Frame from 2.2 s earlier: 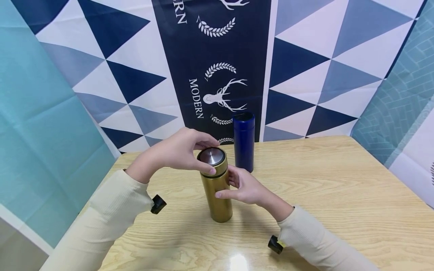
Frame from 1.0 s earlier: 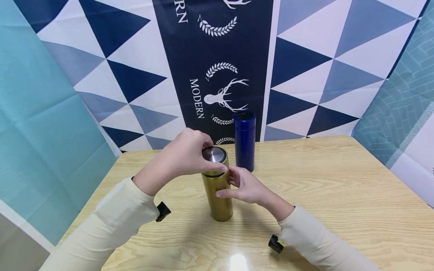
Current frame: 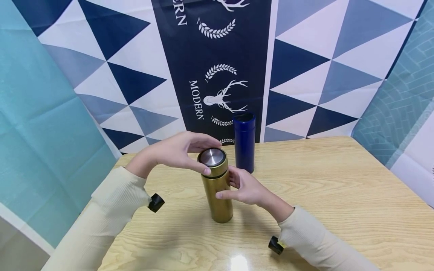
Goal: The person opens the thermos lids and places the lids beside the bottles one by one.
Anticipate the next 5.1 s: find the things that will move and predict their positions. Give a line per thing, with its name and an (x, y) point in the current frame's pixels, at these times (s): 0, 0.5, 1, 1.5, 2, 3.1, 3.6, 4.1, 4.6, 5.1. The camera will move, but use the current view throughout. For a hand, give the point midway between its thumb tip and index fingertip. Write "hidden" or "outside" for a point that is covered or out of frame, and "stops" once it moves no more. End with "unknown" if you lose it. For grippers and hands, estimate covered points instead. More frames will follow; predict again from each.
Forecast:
gold thermos lid: (213, 162) (213, 162) (212, 161) (212, 161) (211, 164) (211, 161) (206, 151) (184, 147) (169, 155) (166, 163)
gold thermos bottle: (219, 197) (219, 197) (219, 197) (219, 197) (219, 197) (219, 197) (217, 197) (219, 195) (237, 192) (265, 186)
left hand: (222, 158) (220, 159) (220, 160) (221, 160) (216, 165) (219, 164) (214, 154) (193, 149) (176, 156) (175, 162)
right hand: (221, 182) (222, 182) (221, 181) (222, 181) (221, 183) (221, 183) (222, 182) (225, 183) (243, 181) (272, 173)

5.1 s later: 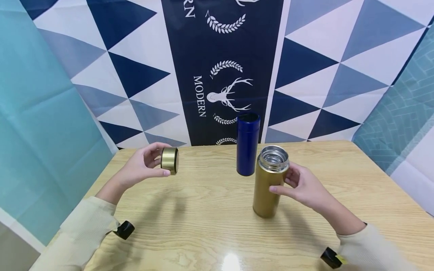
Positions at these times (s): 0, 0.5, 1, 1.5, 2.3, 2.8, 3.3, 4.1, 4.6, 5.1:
gold thermos lid: (170, 161) (166, 169) (167, 180) (164, 184) (161, 191) (159, 194) stops
gold thermos bottle: (269, 187) (291, 175) (300, 169) (301, 162) (302, 162) (303, 163) (305, 164) (306, 164) (305, 160) (305, 160)
left hand: (179, 161) (176, 169) (178, 181) (171, 186) (169, 194) (167, 196) stops
right hand: (278, 174) (301, 164) (311, 157) (314, 151) stops

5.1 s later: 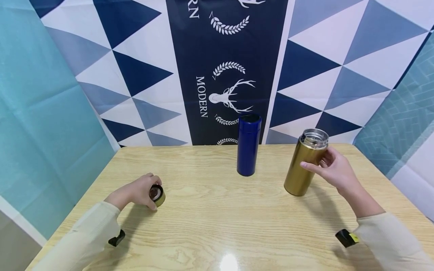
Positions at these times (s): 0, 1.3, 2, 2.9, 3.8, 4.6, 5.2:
blue thermos with lid: (248, 145) (248, 145) (248, 145) (248, 145) (246, 148) (235, 160) (227, 174)
left hand: (167, 198) (175, 192) (180, 178) (191, 171) (206, 163) (224, 164) (234, 175)
right hand: (317, 152) (310, 121) (281, 115) (258, 116) (252, 119) (242, 130) (232, 144)

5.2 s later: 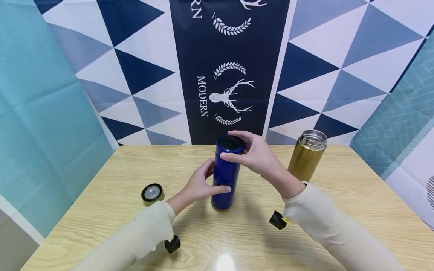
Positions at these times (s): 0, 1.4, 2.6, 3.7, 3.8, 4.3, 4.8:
blue thermos with lid: (227, 172) (222, 187) stops
left hand: (234, 173) (232, 186) (232, 189) stops
right hand: (232, 143) (223, 161) (222, 163) (223, 164) stops

